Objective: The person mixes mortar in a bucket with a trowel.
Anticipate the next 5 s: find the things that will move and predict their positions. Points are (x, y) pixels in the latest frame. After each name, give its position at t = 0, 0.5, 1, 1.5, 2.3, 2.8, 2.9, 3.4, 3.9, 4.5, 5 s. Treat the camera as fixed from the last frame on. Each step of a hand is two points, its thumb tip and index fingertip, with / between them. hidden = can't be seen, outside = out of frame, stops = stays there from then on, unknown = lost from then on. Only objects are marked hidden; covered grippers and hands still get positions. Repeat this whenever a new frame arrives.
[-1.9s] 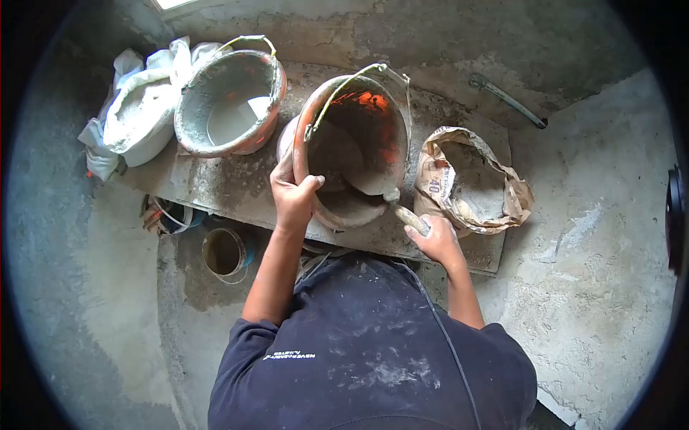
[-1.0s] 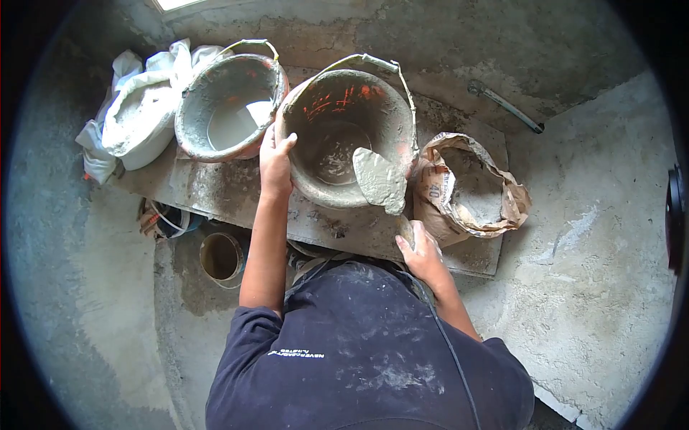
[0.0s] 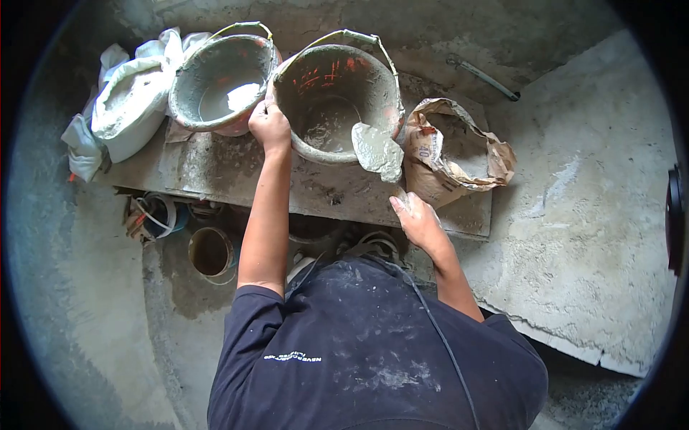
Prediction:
wooden-handled trowel: (389, 172) (396, 230) (382, 162) (412, 209) (520, 103) (483, 161) (478, 152) (467, 150) (461, 151) (491, 156) (407, 93)
left hand: (269, 94)/(279, 94) (272, 94)/(282, 97) (274, 91)/(284, 99) (271, 92)/(280, 97) (271, 92)/(283, 102) (338, 173)/(342, 176) (371, 178)/(373, 182) (411, 142)/(411, 142) (425, 135)/(422, 132) (432, 171)/(431, 169) (390, 209)/(396, 211)
right hand: (392, 200)/(405, 208) (400, 256)/(404, 271) (403, 180)/(392, 180) (438, 224)/(422, 225) (504, 154)/(518, 135) (489, 185)/(493, 176) (480, 175)/(484, 164) (477, 168)/(476, 159) (475, 161)/(471, 165) (521, 168)/(514, 169) (454, 103)/(445, 103)

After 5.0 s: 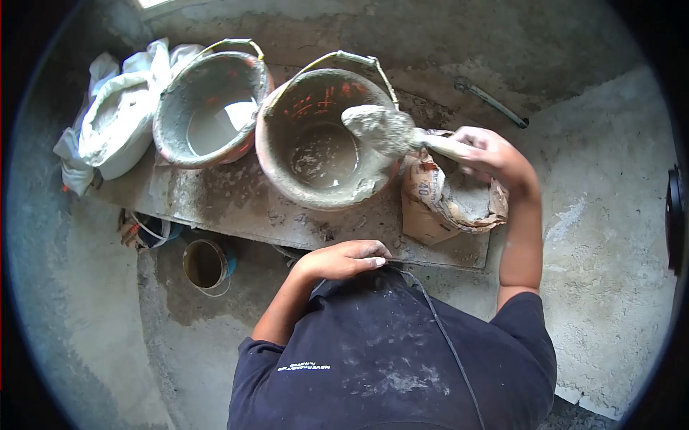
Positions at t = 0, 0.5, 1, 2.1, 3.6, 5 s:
mortar-coated orange mixing bucket: (328, 139) (328, 139) (329, 139) (337, 151) (358, 167) (382, 176)
wooden-handled trowel: (410, 137) (356, 126) (399, 140) (375, 137) (386, 186) (410, 204)
left hand: (383, 263)/(389, 260) (286, 242)/(301, 236) (295, 197)/(310, 200) (314, 225)/(320, 225) (329, 200)/(309, 145) (368, 215)/(342, 154)
right hand: (461, 155)/(451, 149) (399, 152)/(387, 141) (445, 175)/(435, 146) (406, 175)/(411, 150) (401, 220)/(407, 201) (420, 233)/(422, 218)

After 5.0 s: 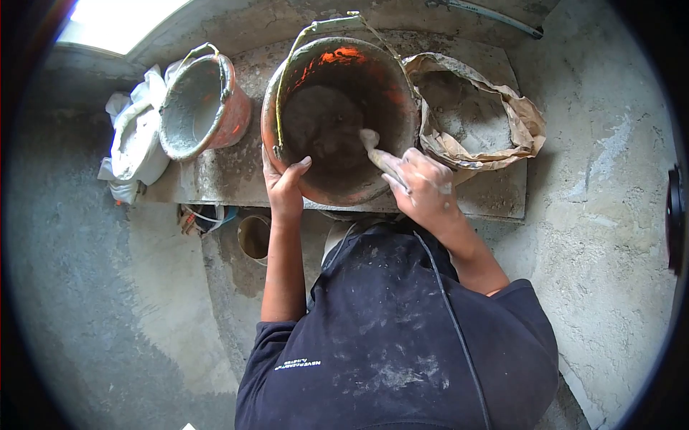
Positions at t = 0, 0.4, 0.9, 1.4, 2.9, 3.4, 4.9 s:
mortar-coated orange mixing bucket: (340, 120) (340, 120) (342, 119) (341, 118) (324, 117) stops
wooden-handled trowel: (370, 144) (366, 151) (376, 119) (381, 145) (368, 143) (350, 92) (369, 158)
left hand: (308, 165)/(275, 113) (306, 164)/(275, 118) (308, 161)/(281, 117) (308, 158)/(282, 117) (295, 167)/(264, 124) (296, 168)/(268, 131) (291, 166)/(267, 130)
right hand: (393, 176)/(389, 157) (390, 177)/(391, 158) (396, 153)/(393, 138) (405, 177)/(403, 159) (405, 161)/(413, 164) (362, 105)/(368, 108) (416, 194)/(425, 191)

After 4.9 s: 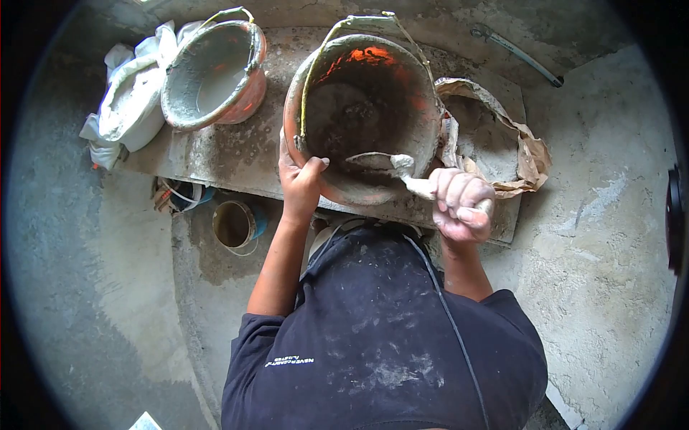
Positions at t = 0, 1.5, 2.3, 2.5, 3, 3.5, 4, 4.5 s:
mortar-coated orange mixing bucket: (362, 118) (334, 107) stops
wooden-handled trowel: (403, 168) (347, 128) stops
orange water bucket: (214, 76) (219, 76) (190, 68) (178, 59) (210, 40) (224, 34) (224, 36) (212, 57)
left hand: (322, 160)/(302, 115) (157, 127)/(169, 112) (104, 136)/(130, 100) (86, 143)/(114, 97) (119, 130)/(136, 79) (124, 128)/(142, 67) (125, 128)/(144, 72) (112, 130)/(141, 86)
right hand: (461, 214)/(465, 212) (243, 22)/(268, 6) (228, 2)/(239, 12) outside outside outside outside outside

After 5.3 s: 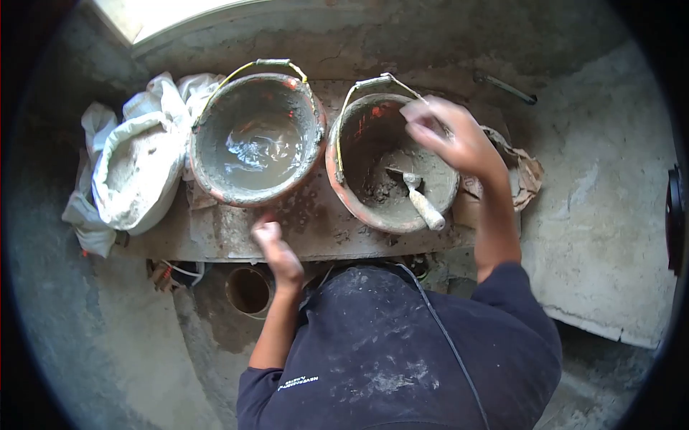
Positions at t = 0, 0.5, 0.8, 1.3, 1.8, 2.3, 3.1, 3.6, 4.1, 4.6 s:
mortar-coated orange mixing bucket: (392, 163) (404, 163) (425, 167) (436, 172) (435, 173) (435, 173) (430, 170) (428, 169) (427, 169) (435, 170)
wooden-handled trowel: (412, 186) (419, 180) (441, 172) (453, 171) (435, 206) (449, 184) (443, 205) (436, 160) (442, 195) (434, 186)
left hand: (270, 224)/(265, 209) (389, 192)/(352, 156) (418, 198)/(389, 159) (431, 206)/(402, 163) (429, 208)/(401, 169) (428, 207)/(400, 165) (418, 201)/(388, 162) unknown
right hand: (412, 136)/(410, 116) (442, 219)/(438, 194) (457, 194)/(458, 178) (477, 206)/(478, 186) (471, 233)/(465, 223) (478, 211)/(475, 197) (474, 235)/(472, 219) (462, 192)/(459, 177) (472, 220)/(467, 204) (453, 223)/(450, 207)

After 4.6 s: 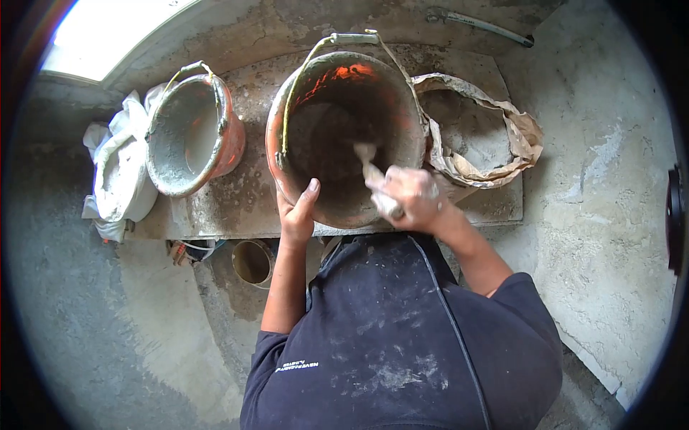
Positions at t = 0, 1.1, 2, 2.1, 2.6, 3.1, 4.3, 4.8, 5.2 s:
mortar-coated orange mixing bucket: (346, 139) (360, 141) (363, 142) (366, 141) (362, 143) (358, 139) (364, 140) (351, 141) (347, 142)
wooden-handled trowel: (366, 156) (360, 190) (361, 192) (362, 186) (388, 125) (367, 176) (388, 149) (372, 159) (374, 144)
left hand: (319, 183)/(279, 139) (339, 190)/(282, 126) (344, 187)/(288, 130) (346, 186)/(290, 127) (348, 186)/(290, 126) (332, 184)/(283, 134) (352, 187)/(292, 120) (330, 186)/(287, 145) (324, 185)/(293, 148)
right hand: (378, 203)/(373, 183) (383, 245)/(373, 212) (388, 247)/(376, 213) (388, 234)/(378, 205) (397, 163)/(394, 142) (389, 220)/(380, 196) (414, 123)/(415, 147) (391, 201)/(400, 198) (411, 148)/(411, 152)

